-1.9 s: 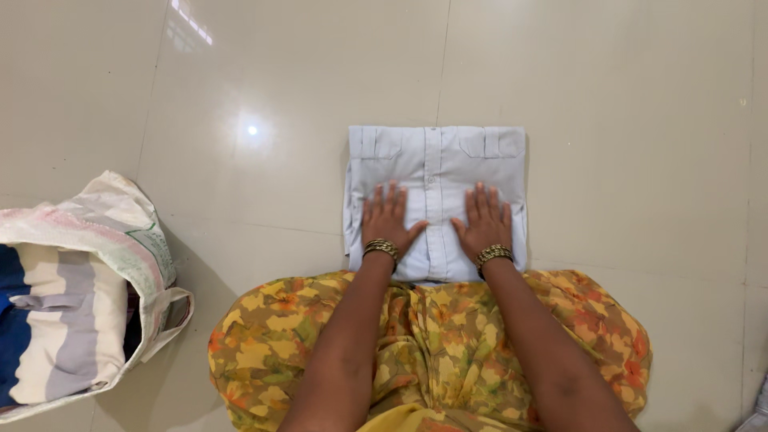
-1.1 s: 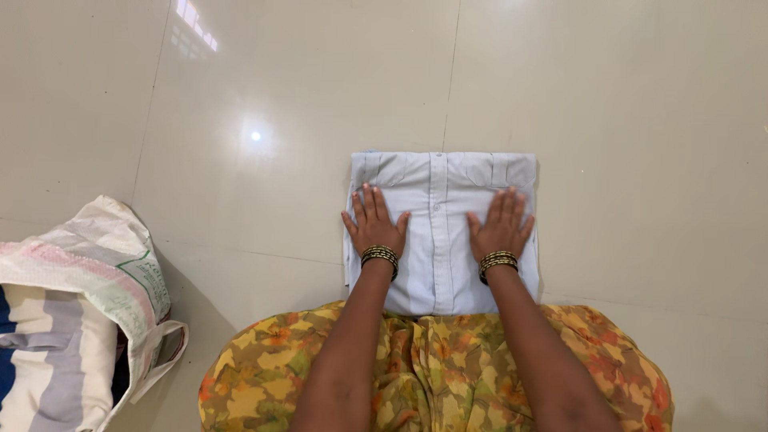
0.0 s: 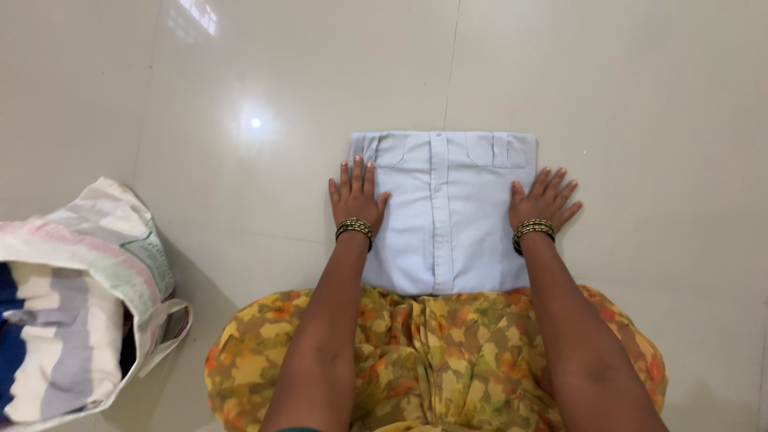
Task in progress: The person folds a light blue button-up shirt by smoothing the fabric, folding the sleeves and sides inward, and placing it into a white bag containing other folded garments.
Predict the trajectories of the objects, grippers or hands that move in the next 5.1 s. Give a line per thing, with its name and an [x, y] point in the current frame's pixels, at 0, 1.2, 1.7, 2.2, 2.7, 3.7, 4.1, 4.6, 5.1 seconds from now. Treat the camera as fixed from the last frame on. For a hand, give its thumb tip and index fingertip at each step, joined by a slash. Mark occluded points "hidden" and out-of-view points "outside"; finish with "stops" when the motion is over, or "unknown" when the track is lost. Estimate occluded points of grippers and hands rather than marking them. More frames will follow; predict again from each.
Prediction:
light blue button-up shirt: [442, 212] [442, 212] [442, 212] [442, 212] [436, 183] [482, 250] [435, 198] stops
left hand: [389, 193]/[371, 164] [379, 212]/[354, 186] [435, 270]/[432, 229] [421, 259]/[436, 228] [371, 207]/[331, 194] [364, 194]/[387, 190] [364, 183]/[366, 181] [414, 229]/[406, 219] [407, 190]/[387, 178]
right hand: [511, 184]/[543, 165] [482, 211]/[508, 187] [452, 256]/[457, 223] [464, 263]/[456, 224] [509, 214]/[534, 198] [604, 225]/[575, 201] [531, 190]/[520, 177] [469, 248]/[476, 223] [450, 205]/[454, 200]

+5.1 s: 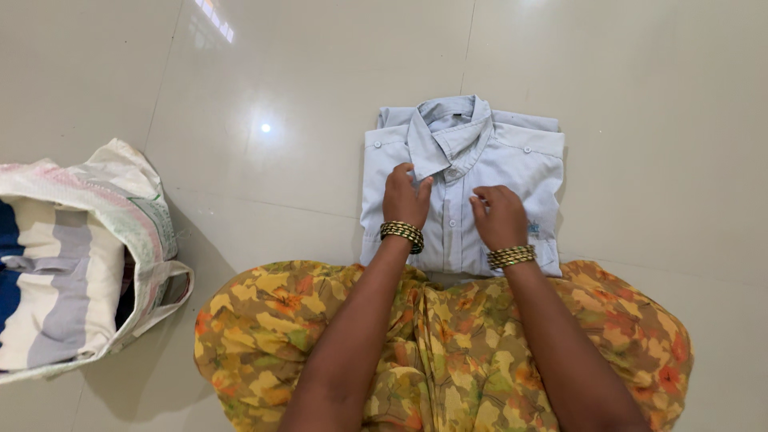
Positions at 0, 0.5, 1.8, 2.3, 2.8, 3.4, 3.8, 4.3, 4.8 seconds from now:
light blue button-up shirt: [462, 190] [465, 194] [464, 192] [467, 196] [465, 211] [471, 209] [469, 207] [474, 202] [469, 200]
left hand: [428, 181]/[408, 168] [427, 174]/[427, 175] [443, 152]/[441, 144] [426, 132]/[422, 125] [437, 124]/[440, 124] [447, 125]/[438, 118] [418, 137]/[417, 120] [399, 128]/[389, 115] [383, 152]/[371, 160]
right hand: [472, 199]/[476, 193] [454, 159]/[471, 138] [489, 153]/[494, 149] [509, 198]/[512, 191] [484, 206]/[484, 164] [480, 217]/[473, 177] [481, 212]/[477, 174] [567, 164]/[582, 144] [555, 175]/[571, 174]

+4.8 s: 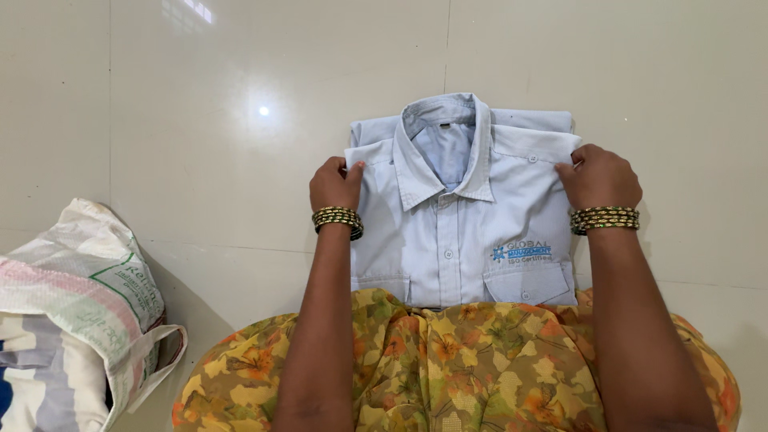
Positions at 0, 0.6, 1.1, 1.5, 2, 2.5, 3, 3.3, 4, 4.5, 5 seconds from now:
left hand: [361, 165]/[350, 173] [341, 141]/[347, 143] [366, 147]/[335, 125] [439, 188]/[412, 152] [379, 189]/[343, 160] [447, 244]/[427, 208] [389, 232]/[351, 217] [442, 239]/[425, 204] [436, 266]/[427, 259] [466, 236]/[462, 206] [468, 240]/[458, 203]
right hand: [556, 169]/[575, 165] [575, 147]/[575, 142] [566, 143]/[573, 121] [448, 194]/[464, 152] [507, 184]/[537, 148] [450, 240]/[452, 206] [528, 216]/[568, 201] [474, 231]/[479, 198] [479, 256]/[482, 250] [469, 227]/[465, 200] [514, 195]/[549, 169]

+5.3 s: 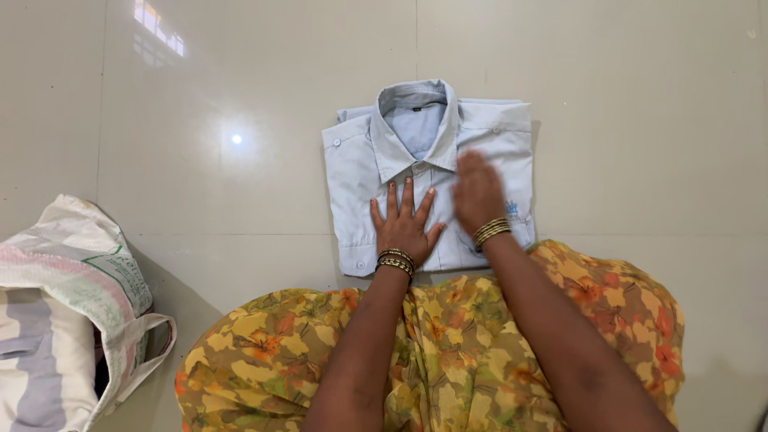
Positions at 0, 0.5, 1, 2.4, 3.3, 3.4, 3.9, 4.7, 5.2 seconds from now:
left hand: [441, 225]/[431, 189] [442, 225]/[432, 190] [441, 225]/[432, 192] [406, 208]/[371, 175] [361, 173]/[326, 153] [358, 165]/[327, 146] [395, 161]/[364, 128] [428, 234]/[407, 199] [364, 211]/[325, 201]
right hand: [457, 182]/[470, 150] [455, 174]/[469, 141] [446, 146]/[463, 109] [450, 198]/[469, 167] [480, 163]/[512, 139] [487, 156]/[517, 133] [454, 156]/[477, 120] [439, 226]/[461, 193] [506, 196]/[535, 185]

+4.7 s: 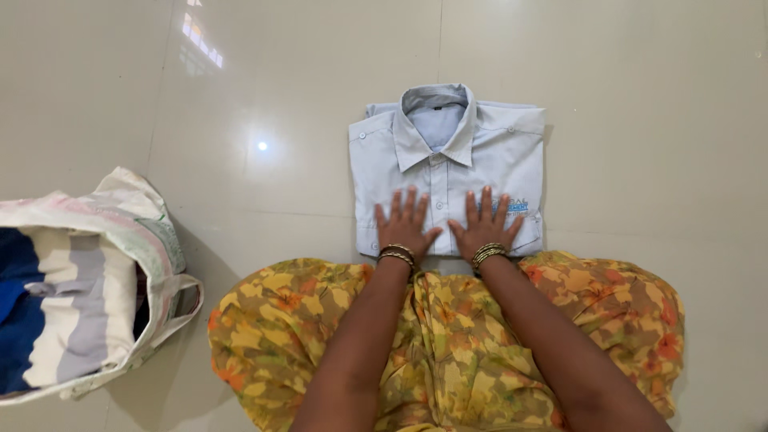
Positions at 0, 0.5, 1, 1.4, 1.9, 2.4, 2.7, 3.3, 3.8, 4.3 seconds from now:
light blue button-up shirt: [448, 176] [449, 176] [463, 194] [444, 193] [174, 303] [20, 357] [47, 348] [118, 341] [106, 341] [56, 352]
left hand: [441, 222]/[424, 189] [383, 200]/[349, 190] [405, 206]/[384, 198] [427, 212]/[417, 204] [216, 303]/[215, 277] [88, 381]/[47, 388] [53, 361]/[19, 355] [92, 368]/[41, 356] [90, 361]/[36, 354] [99, 278]/[74, 264]
right hand: [452, 217]/[474, 188] [516, 194]/[544, 185] [516, 200]/[534, 206] [467, 196]/[479, 193] [253, 248]/[235, 222] [94, 279]/[64, 254] [84, 324]/[49, 318] [137, 272]/[127, 248] [119, 284]/[97, 258] [152, 327]/[135, 301]

